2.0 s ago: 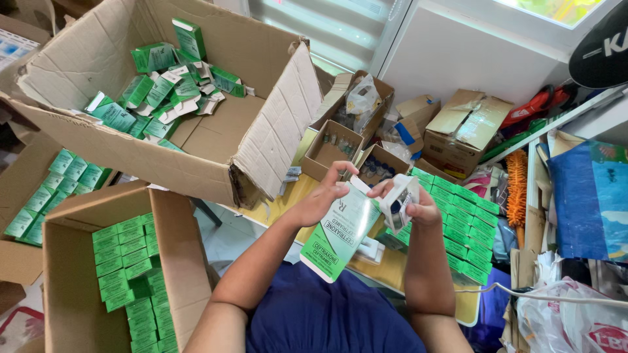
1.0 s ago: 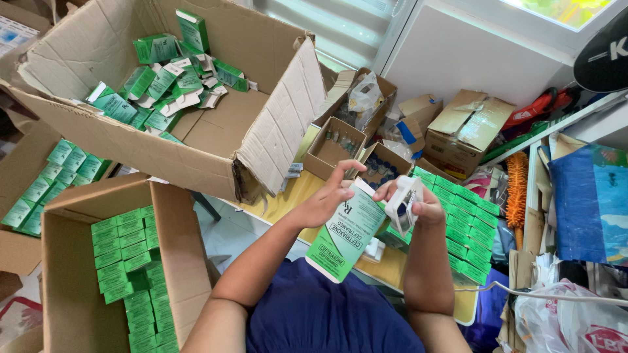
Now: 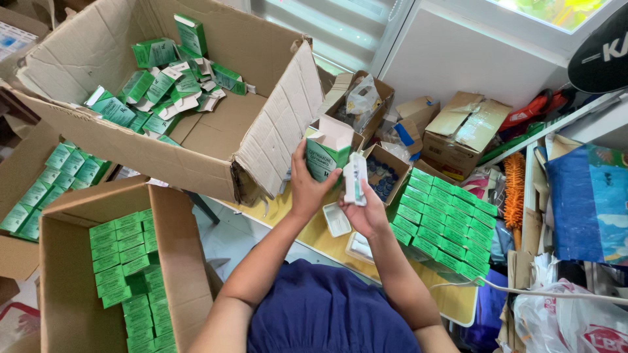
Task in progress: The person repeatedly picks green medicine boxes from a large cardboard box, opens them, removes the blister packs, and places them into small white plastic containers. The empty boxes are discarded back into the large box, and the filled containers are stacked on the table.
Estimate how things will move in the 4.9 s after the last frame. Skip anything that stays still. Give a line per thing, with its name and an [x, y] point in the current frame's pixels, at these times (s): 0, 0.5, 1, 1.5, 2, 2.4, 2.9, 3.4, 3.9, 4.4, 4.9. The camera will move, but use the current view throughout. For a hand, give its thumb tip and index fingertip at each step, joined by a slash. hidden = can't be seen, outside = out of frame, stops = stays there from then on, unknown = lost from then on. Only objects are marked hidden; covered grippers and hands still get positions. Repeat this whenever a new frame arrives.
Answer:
green medicine box: [328, 151] [345, 173] [335, 225] [326, 248] [336, 245] [336, 196] [340, 201] [343, 202] [348, 199] [358, 200] [415, 200]
white plastic tray with vials: [355, 179] [388, 169] [368, 181] [363, 209] [364, 215] [370, 188] [355, 195] [351, 194] hidden hidden hidden
left hand: [340, 172]/[302, 139] [339, 205]/[358, 186] [329, 231]/[343, 210] [317, 244]/[333, 219] [326, 244]/[342, 217] [333, 220]/[355, 212] [335, 224]/[355, 218] [338, 220]/[355, 220] [338, 224]/[340, 183] [348, 222]/[358, 191] [394, 234]/[403, 195]
right hand: [365, 180]/[347, 176] [392, 175]/[391, 157] [375, 184]/[376, 164] [368, 218]/[364, 191] [364, 227]/[358, 205] [373, 193]/[384, 170] [351, 201]/[362, 177] [350, 197]/[354, 181] [362, 206]/[377, 179] [364, 201]/[371, 191] [404, 214]/[424, 197]

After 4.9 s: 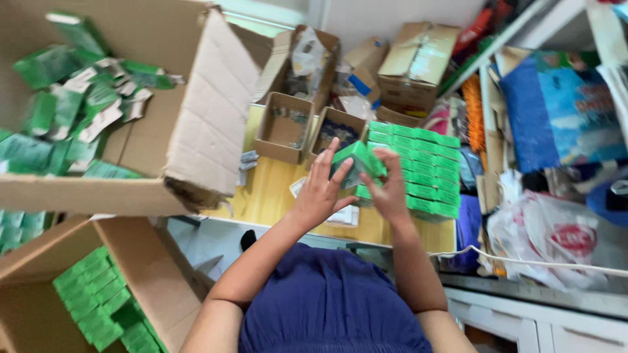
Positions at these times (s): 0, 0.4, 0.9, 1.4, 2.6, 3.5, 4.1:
green medicine box: [357, 164] [418, 214] [402, 209] [379, 197] [380, 208] stops
white plastic tray: hidden [309, 195] [309, 195] [310, 193] [277, 187] [281, 191] [321, 138]
white plastic tray: hidden [309, 197] [309, 197] [310, 195] [275, 188] [277, 193] [259, 193]
left hand: [355, 198]/[349, 159] [358, 206]/[361, 182] [365, 193]/[371, 187] [314, 209]/[308, 202] [287, 201]/[268, 174] [301, 209]/[273, 178] [264, 180]/[250, 175]
right hand: [360, 175]/[374, 152] [419, 224]/[417, 207] [398, 218]/[403, 204] [366, 206]/[370, 196] [284, 186]/[281, 186] [292, 182]/[287, 184] [347, 136]/[342, 137]

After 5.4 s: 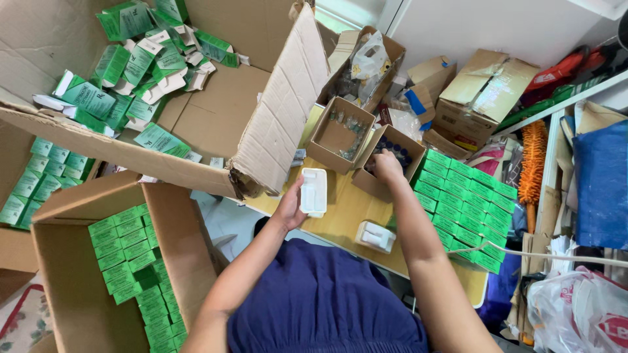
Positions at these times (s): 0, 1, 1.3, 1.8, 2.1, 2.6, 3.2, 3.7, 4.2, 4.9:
white plastic tray: [313, 191] [339, 186] [326, 187] [286, 190] [286, 185] [312, 170] [304, 194] [267, 223] [288, 203] [295, 190]
blue-capped glass vial: hidden [336, 187] [320, 190] [281, 193] [281, 188] [308, 179] [299, 197] [262, 226] [283, 204] [288, 192]
clear glass ampoule: hidden hidden hidden hidden hidden [336, 150] [311, 196] [275, 224] [295, 202] hidden
folded paper leaflet: hidden hidden hidden hidden hidden hidden hidden hidden [319, 165] [298, 188]
left hand: [301, 176]/[318, 176] [325, 168]/[341, 169] [325, 183]/[330, 170] [292, 197]/[287, 172] [294, 192]/[287, 167] [301, 159]/[313, 154] [314, 202]/[311, 179] [276, 228]/[267, 206] [298, 208]/[291, 188] [303, 195]/[295, 176]
right hand: [372, 166]/[370, 161] [341, 174]/[349, 173] [350, 149]/[352, 152] [347, 117]/[346, 116] [347, 113]/[347, 114] [354, 138]/[355, 134] [325, 169]/[320, 162] [286, 166]/[283, 157] [315, 174]/[318, 153] [329, 185]/[330, 177]

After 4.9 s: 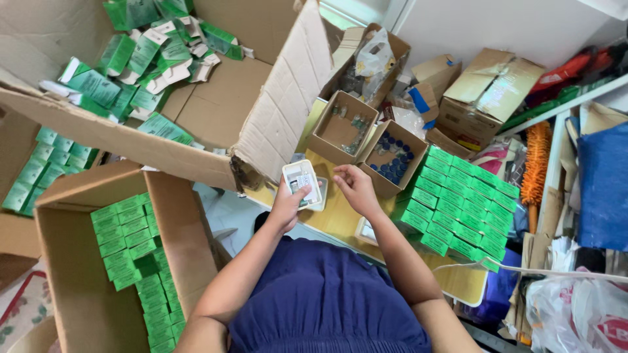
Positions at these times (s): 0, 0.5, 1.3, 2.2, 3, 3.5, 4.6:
white plastic tray: [301, 183] [306, 164] [362, 178] [343, 157] [377, 119] [371, 105] [401, 209]
blue-capped glass vial: [294, 184] [299, 165] [355, 173] hidden hidden hidden hidden
clear glass ampoule: hidden hidden hidden [338, 165] [370, 123] [364, 110] [393, 217]
folded paper leaflet: [304, 181] [308, 159] [366, 175] [347, 154] [383, 117] [376, 102] [407, 208]
green medicine box: hidden hidden hidden hidden [141, 55] [180, 13] [363, 222]
left hand: [309, 189]/[302, 169] [310, 164]/[302, 148] [366, 175]/[369, 166] [291, 166]/[291, 145] [142, 51]/[138, 44] [175, 13]/outside [366, 205]/[374, 197]
right hand: [336, 180]/[336, 172] [317, 161]/[305, 156] [369, 180]/[367, 170] [348, 158]/[341, 145] [382, 120]/[381, 113] [377, 104]/[375, 97] [411, 209]/[405, 186]

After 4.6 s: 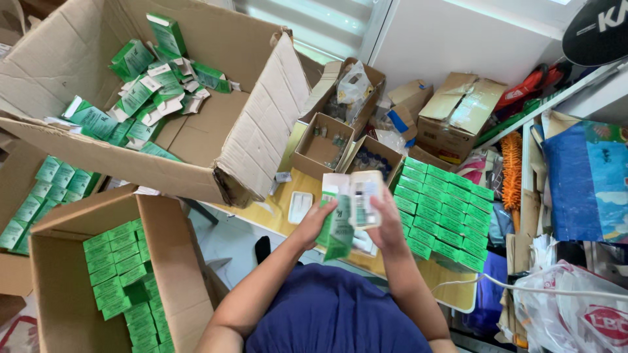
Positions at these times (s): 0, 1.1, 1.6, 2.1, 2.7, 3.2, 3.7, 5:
white plastic tray: [366, 199] [359, 223] [348, 198] [364, 171] [354, 187] [351, 181] [352, 179] [383, 202]
clear glass ampoule: [359, 207] hidden hidden hidden [342, 192] [340, 196] [342, 189] [371, 210]
folded paper leaflet: [371, 197] hidden hidden hidden [359, 185] [355, 184] [356, 181] [386, 203]
green medicine box: [337, 220] [324, 255] [321, 256] [321, 270] [312, 209] [310, 215] [343, 204] [356, 214]
left hand: [336, 201]/[346, 196] [310, 242]/[325, 209] [315, 230]/[318, 218] [297, 285]/[320, 256] [306, 198]/[303, 188] [310, 237]/[303, 203] [330, 221]/[324, 218] [350, 200]/[345, 205]
right hand: [374, 197]/[367, 178] [362, 218]/[348, 203] [353, 188]/[333, 184] [372, 166]/[356, 162] [361, 189]/[354, 170] [356, 185]/[360, 165] [355, 182]/[362, 169] [385, 204]/[392, 194]

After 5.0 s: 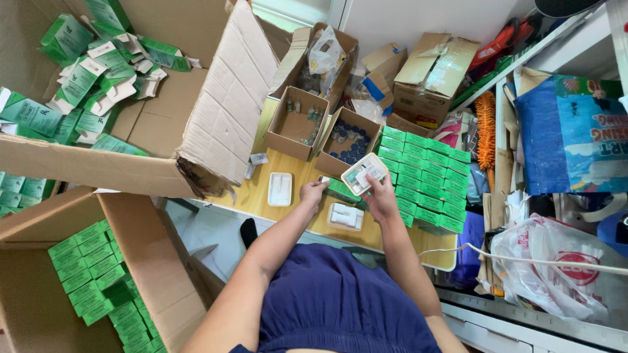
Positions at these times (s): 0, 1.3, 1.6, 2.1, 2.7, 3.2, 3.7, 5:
white plastic tray: [365, 175] [321, 183] [321, 185] [316, 189] hidden hidden hidden hidden
clear glass ampoule: [354, 183] [307, 188] [308, 189] hidden hidden hidden hidden hidden
folded paper leaflet: [369, 176] [325, 184] [325, 184] [319, 190] hidden hidden hidden hidden
green medicine box: [339, 189] [307, 212] [310, 214] [312, 211] [308, 213] [305, 221] [304, 217] [428, 232]
left hand: [332, 175]/[328, 181] [317, 231]/[325, 214] [318, 229]/[326, 215] [321, 227]/[329, 217] [320, 229]/[296, 196] [315, 217]/[291, 194] [318, 223]/[292, 193] [357, 240]/[358, 210]
right hand: [367, 176]/[374, 165] [324, 184]/[332, 174] [324, 185]/[332, 175] [314, 201]/[319, 177] [325, 189]/[325, 179] [319, 199]/[313, 193] [312, 217]/[306, 209] [430, 243]/[434, 226]

